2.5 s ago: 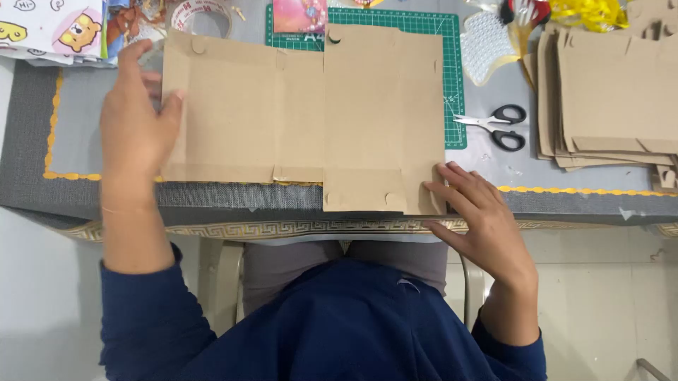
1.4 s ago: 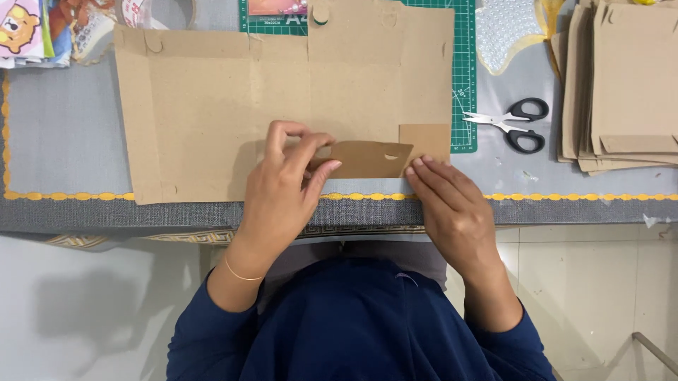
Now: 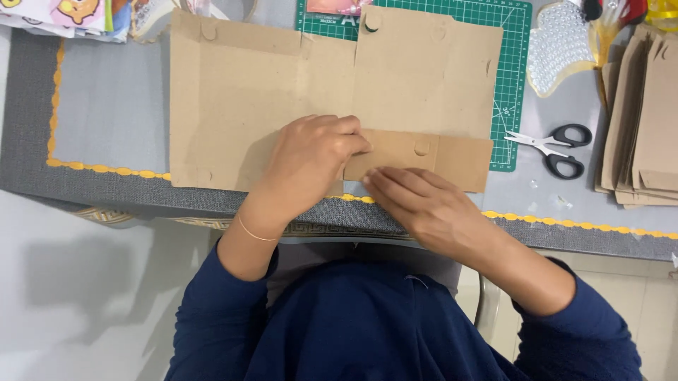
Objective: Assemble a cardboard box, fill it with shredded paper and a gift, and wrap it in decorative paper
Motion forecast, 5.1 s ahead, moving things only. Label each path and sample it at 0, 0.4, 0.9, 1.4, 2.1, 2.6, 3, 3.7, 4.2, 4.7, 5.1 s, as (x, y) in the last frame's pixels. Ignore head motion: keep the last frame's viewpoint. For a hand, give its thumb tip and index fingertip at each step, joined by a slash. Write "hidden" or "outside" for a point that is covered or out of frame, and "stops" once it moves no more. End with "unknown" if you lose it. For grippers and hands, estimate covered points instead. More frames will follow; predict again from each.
brown cardboard box blank with folding flaps: (334, 106) (331, 109) (329, 112) (320, 112) (316, 114) (318, 109) (316, 108) (328, 106) (357, 93) (398, 77) (401, 83)
left hand: (357, 145)/(364, 153) (317, 207)/(321, 163) (305, 162)/(301, 161) (258, 211)/(259, 159) (225, 160)/(198, 161) (203, 150)/(183, 148) (181, 147)/(165, 134) (183, 114)/(170, 111) unknown
right hand: (389, 202)/(374, 187) (363, 194)/(347, 185) (348, 192)/(332, 184) (313, 195)/(294, 182) (292, 191)/(257, 176) (227, 185)/(193, 173) (218, 181)/(177, 167) (413, 184)/(413, 113) (415, 244)/(424, 217) (465, 221)/(480, 209) (446, 231)/(461, 216)

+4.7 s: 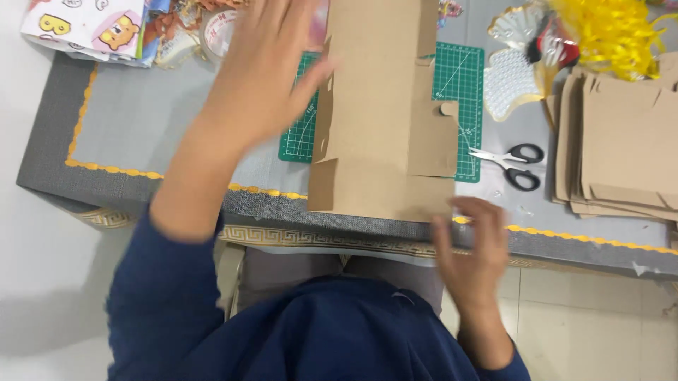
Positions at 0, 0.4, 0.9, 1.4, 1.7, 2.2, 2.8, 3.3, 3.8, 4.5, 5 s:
brown cardboard box blank with folding flaps: (376, 85) (381, 95) (378, 91) (372, 83) (372, 88) (372, 88) (380, 144) (379, 146) (382, 147) (381, 145) (377, 141)
left hand: (339, 58)/outside (356, 187)/(358, 140) (350, 187)/(367, 156) (363, 177)/(374, 129) (361, 178)/(378, 148) (361, 176)/(377, 149) (332, 148)/(318, 106) (356, 173)/(353, 129) (354, 173)/(352, 130) (356, 174)/(351, 127) (360, 118)/(369, 85)
right hand: (440, 215)/(451, 203) (424, 226)/(437, 212) (402, 195)/(392, 177) (401, 194)/(403, 182) (409, 187)/(399, 176) (403, 125)/(399, 121) (426, 152)/(435, 151) (430, 156)/(417, 137) (423, 134)/(445, 98) (432, 78)/(431, 44) (438, 57)/(444, 15)

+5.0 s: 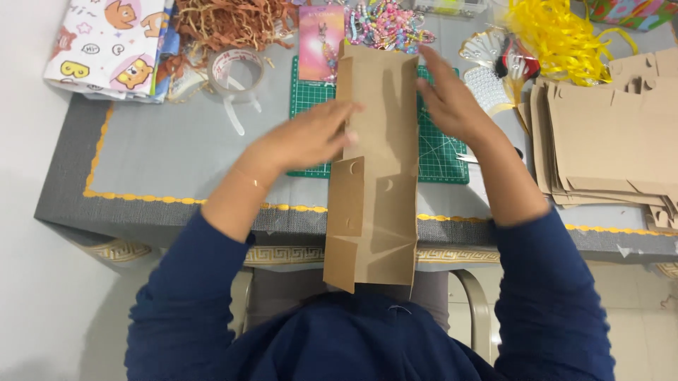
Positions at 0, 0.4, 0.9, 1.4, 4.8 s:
brown cardboard box blank with folding flaps: (374, 157) (379, 161) (342, 134) (322, 123) (313, 124)
left hand: (358, 137)/(362, 109) (330, 99)/(330, 99) (264, 154)/(266, 156) (397, 162)/(399, 148) (402, 158)/(404, 156)
right hand: (420, 81)/(421, 47) (416, 282)/(411, 244) (460, 105)/(460, 77) (450, 198)/(448, 154) unknown

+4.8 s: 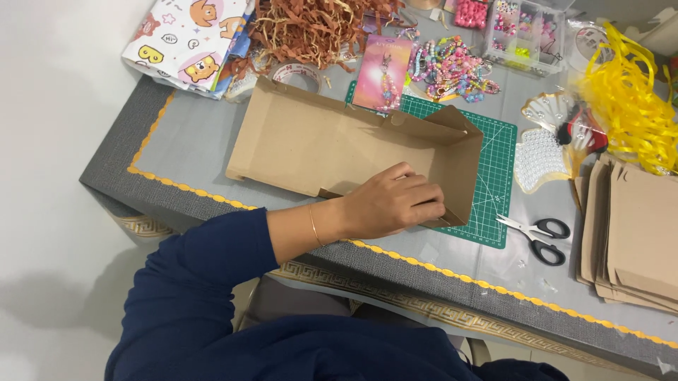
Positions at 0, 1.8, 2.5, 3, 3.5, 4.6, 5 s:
brown cardboard box blank with folding flaps: (355, 150) (356, 150) (355, 149) (344, 126) (343, 121) (343, 112) (346, 122)
left hand: (438, 206)/(441, 205) (439, 207)/(442, 202) (438, 208)/(441, 206) (420, 166)/(421, 182) (432, 173)/(422, 185) (432, 165)/(419, 181) (427, 173)/(423, 176)

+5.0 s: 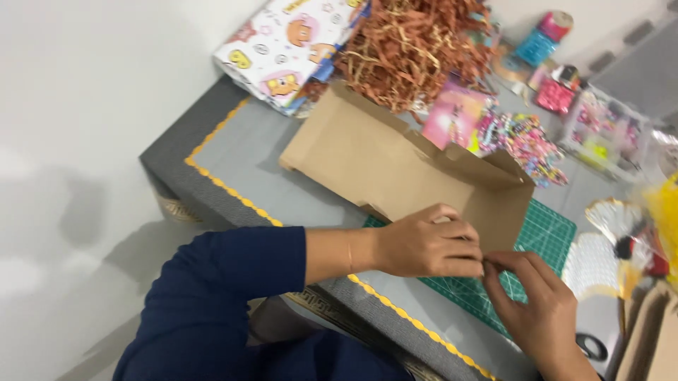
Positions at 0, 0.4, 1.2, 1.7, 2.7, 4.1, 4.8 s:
brown cardboard box blank with folding flaps: (409, 180) (408, 176) (411, 180) (409, 176) (410, 175) (413, 177) (419, 167)
left hand: (484, 263)/(476, 263) (479, 264)/(466, 270) (482, 257)/(472, 271) (481, 259)/(470, 268) (457, 261)/(463, 249) (482, 271)/(465, 278) (486, 255)/(461, 256)
right hand: (490, 264)/(486, 260) (485, 270)/(481, 262) (484, 272)/(478, 263) (472, 278)/(474, 268) (471, 280)/(475, 258) (486, 266)/(479, 263) (491, 257)/(485, 244)

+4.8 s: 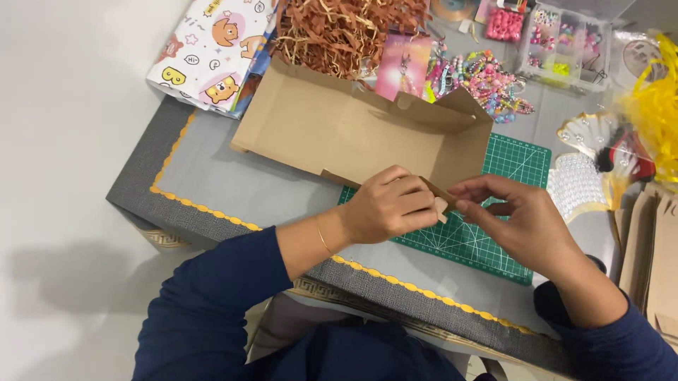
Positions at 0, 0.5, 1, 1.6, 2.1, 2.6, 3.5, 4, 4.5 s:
left hand: (445, 205)/(423, 213) (445, 206)/(431, 217) (443, 211)/(429, 216) (443, 208)/(430, 213) (438, 212)/(416, 210) (429, 202)/(417, 203) (429, 205)/(431, 206) (429, 207)/(433, 210) (436, 210)/(420, 222)

